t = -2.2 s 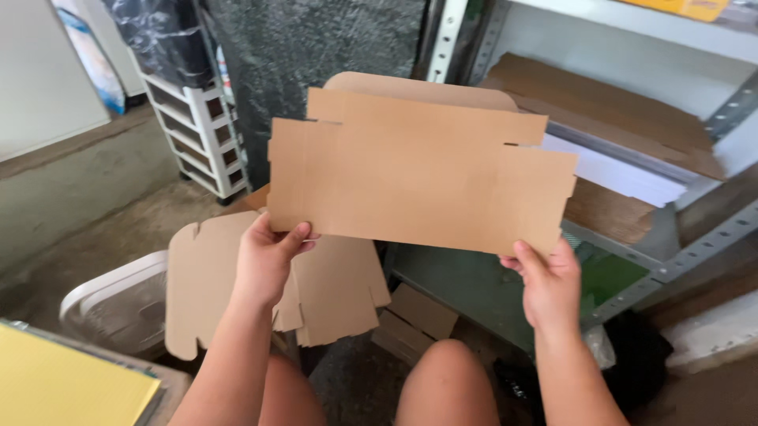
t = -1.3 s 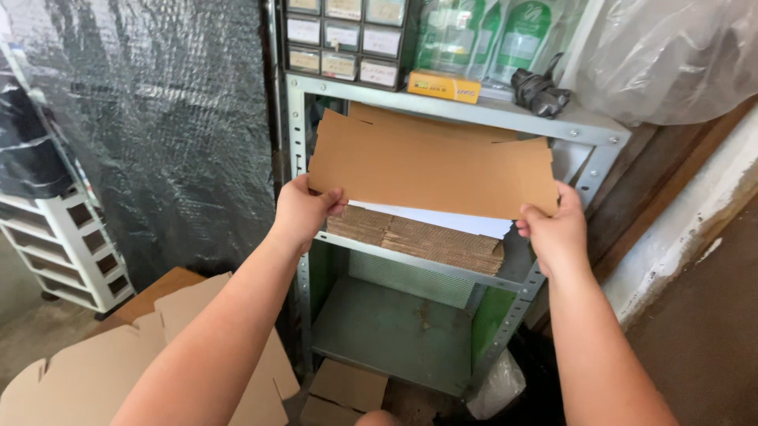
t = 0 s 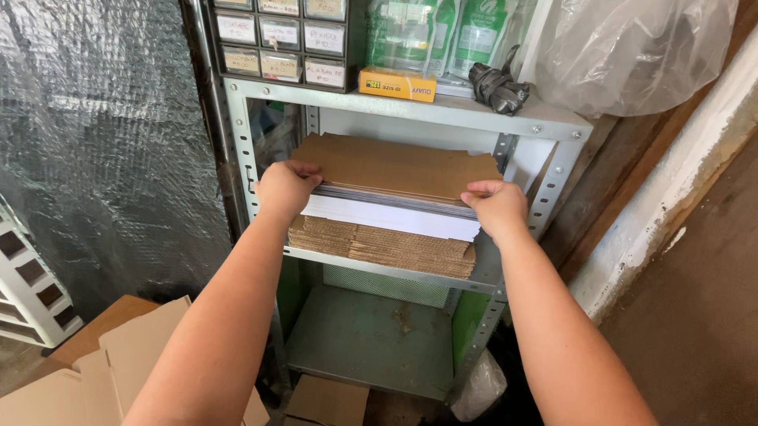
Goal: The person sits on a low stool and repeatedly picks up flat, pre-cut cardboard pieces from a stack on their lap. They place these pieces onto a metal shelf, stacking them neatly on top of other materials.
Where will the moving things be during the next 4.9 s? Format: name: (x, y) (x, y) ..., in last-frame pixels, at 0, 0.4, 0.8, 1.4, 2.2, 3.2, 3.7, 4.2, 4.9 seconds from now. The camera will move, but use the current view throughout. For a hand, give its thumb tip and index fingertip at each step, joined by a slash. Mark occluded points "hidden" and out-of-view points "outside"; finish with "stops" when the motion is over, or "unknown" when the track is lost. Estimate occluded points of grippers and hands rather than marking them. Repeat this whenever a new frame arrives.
left hand: (317, 182)/(316, 173) (318, 182)/(320, 177) (318, 183)/(317, 180) (332, 201)/(334, 185) (343, 216)/(352, 186) (349, 229)/(358, 185) (344, 243)/(348, 193) (217, 356)/(195, 321) outside/(123, 414)
right hand: (467, 198)/(470, 188) (468, 200)/(471, 193) (469, 205)/(468, 198) (455, 198)/(462, 206) (455, 205)/(440, 200) (448, 207)/(442, 201) (435, 220)/(442, 198) (338, 280)/(338, 271) (253, 401)/(264, 382)

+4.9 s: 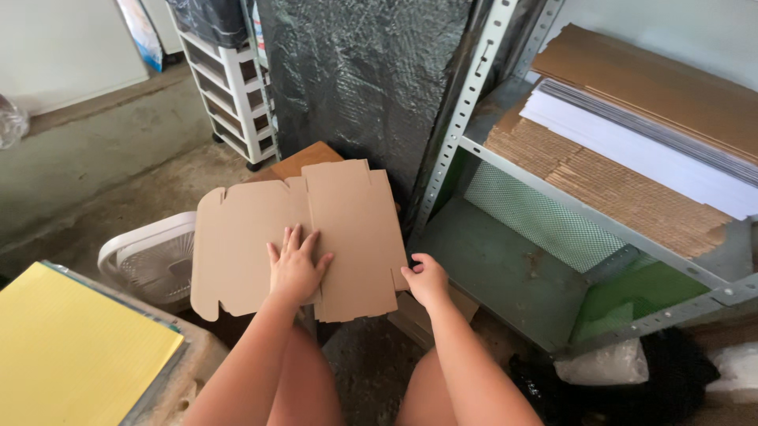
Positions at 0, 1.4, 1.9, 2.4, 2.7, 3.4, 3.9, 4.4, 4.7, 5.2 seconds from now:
flat brown die-cut cardboard box blank: (302, 240) (302, 240) (302, 240) (299, 242) (301, 242) (262, 245) (261, 250) (265, 240) (278, 239) (291, 225)
left hand: (332, 254)/(317, 233) (380, 311)/(361, 266) (370, 331)/(367, 274) (390, 315)/(368, 264) (334, 228)/(331, 224) (196, 232)/(195, 226) (217, 252)/(204, 248) (218, 252)/(201, 250) (203, 244)/(184, 250) (232, 230)/(223, 225)
right hand: (402, 269)/(412, 259) (402, 269)/(415, 258) (408, 267)/(414, 259) (409, 253)/(413, 244) (393, 232)/(394, 219) (308, 255)/(321, 243) (293, 253)/(306, 251) (297, 242)/(303, 226) (319, 242)/(316, 224) (357, 218)/(336, 218)

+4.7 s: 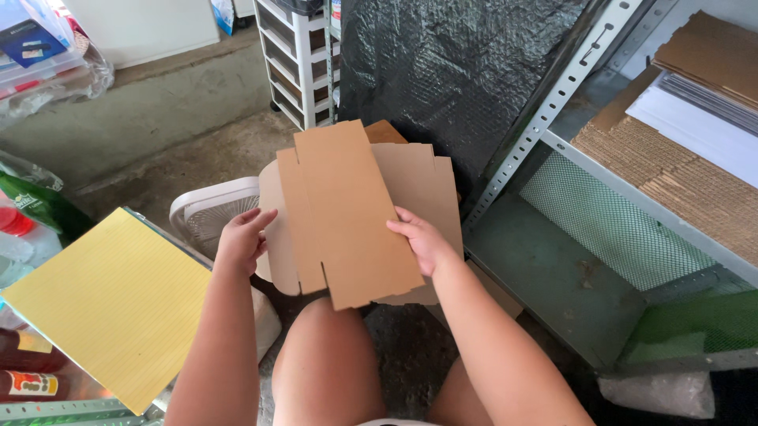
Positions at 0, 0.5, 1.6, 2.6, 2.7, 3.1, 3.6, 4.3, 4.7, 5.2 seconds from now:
flat brown die-cut cardboard box blank: (343, 215) (359, 203) (345, 183) (346, 198) (345, 199) (348, 199) (386, 163) (725, 95) outside outside
left hand: (275, 212)/(254, 215) (306, 202)/(295, 195) (297, 199)/(288, 210) (291, 242)/(281, 220) (291, 246)/(283, 223) (288, 249)/(278, 223) (308, 229)/(295, 193) (562, 171)/(556, 107) (695, 128)/(686, 69) (751, 117)/(750, 59)
right hand: (387, 223)/(384, 205) (433, 205)/(410, 201) (395, 226)/(407, 197) (407, 238)/(409, 213) (407, 239)/(409, 214) (411, 238)/(414, 210) (461, 229)/(476, 196) outside outside outside

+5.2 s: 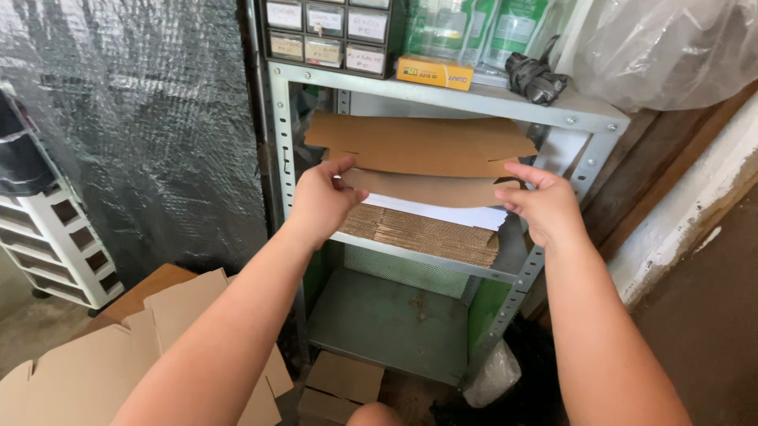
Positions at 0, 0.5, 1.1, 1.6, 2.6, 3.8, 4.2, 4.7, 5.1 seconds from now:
flat brown die-cut cardboard box blank: (420, 156) (429, 138) (426, 149) (423, 152) (424, 154) stops
left hand: (366, 196)/(351, 163) (359, 166)/(356, 138) (366, 167)/(361, 146) (365, 170)/(360, 160) (362, 171)/(361, 165) (365, 201)/(375, 167) (364, 201)/(375, 165) (360, 204)/(374, 167) (367, 213)/(375, 167)
right hand: (497, 194)/(511, 167) (490, 174)/(505, 150) (480, 182)/(491, 161) (484, 189)/(493, 167) (478, 188)/(479, 183) (477, 193)/(478, 189) (478, 194)/(478, 189) (476, 199)/(477, 189) (473, 206)/(477, 189)

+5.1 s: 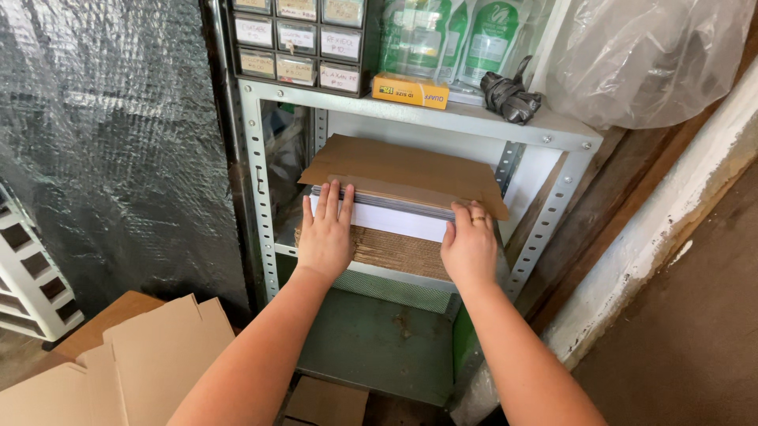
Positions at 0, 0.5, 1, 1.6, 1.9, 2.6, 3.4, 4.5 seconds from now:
flat brown die-cut cardboard box blank: (406, 173) (388, 172) stops
flat brown die-cut cardboard box blank: (118, 373) (118, 373) (118, 373) (118, 373) (118, 373) outside outside outside
left hand: (343, 233)/(349, 187) (307, 289)/(295, 244) outside/(132, 403) outside outside outside outside outside
right hand: (451, 224)/(455, 207) (414, 235)/(420, 218) (298, 318)/(293, 316) (243, 409)/(260, 391) (243, 408)/(264, 387) (245, 404)/(263, 380) (253, 393)/(259, 386) (184, 407)/(193, 400)

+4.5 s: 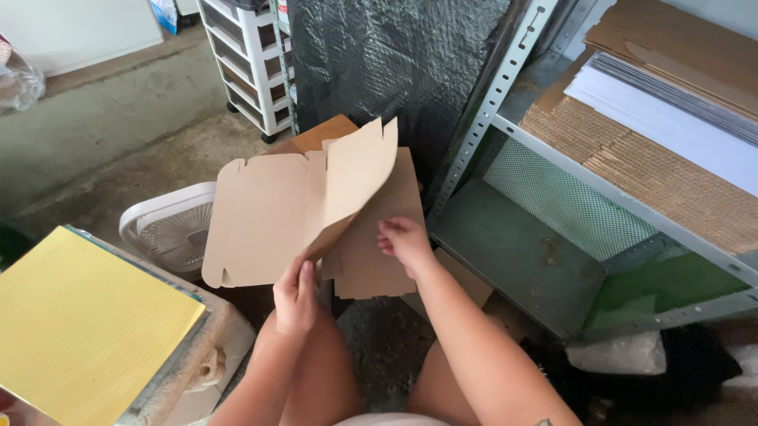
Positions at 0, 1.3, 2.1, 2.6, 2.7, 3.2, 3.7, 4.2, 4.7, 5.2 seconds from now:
flat brown die-cut cardboard box blank: (310, 213) (253, 208) (313, 187) (321, 198) (321, 198) (324, 201) (331, 179) (484, 137) outside outside
left hand: (310, 265)/(312, 249) (256, 263)/(239, 271) (256, 239)/(243, 228) (255, 237)/(241, 237) (255, 237)/(240, 238) (256, 243)/(240, 238) (259, 239)/(250, 235) (349, 202)/(338, 194) (520, 124)/(508, 122) (605, 43)/(586, 24)
right hand: (381, 224)/(384, 222) (282, 226)/(292, 218) (380, 194)/(389, 197) (397, 215)/(403, 219) (397, 217)/(406, 219) (397, 220)/(407, 215) (418, 211)/(428, 202) (579, 227)/(601, 209) outside outside

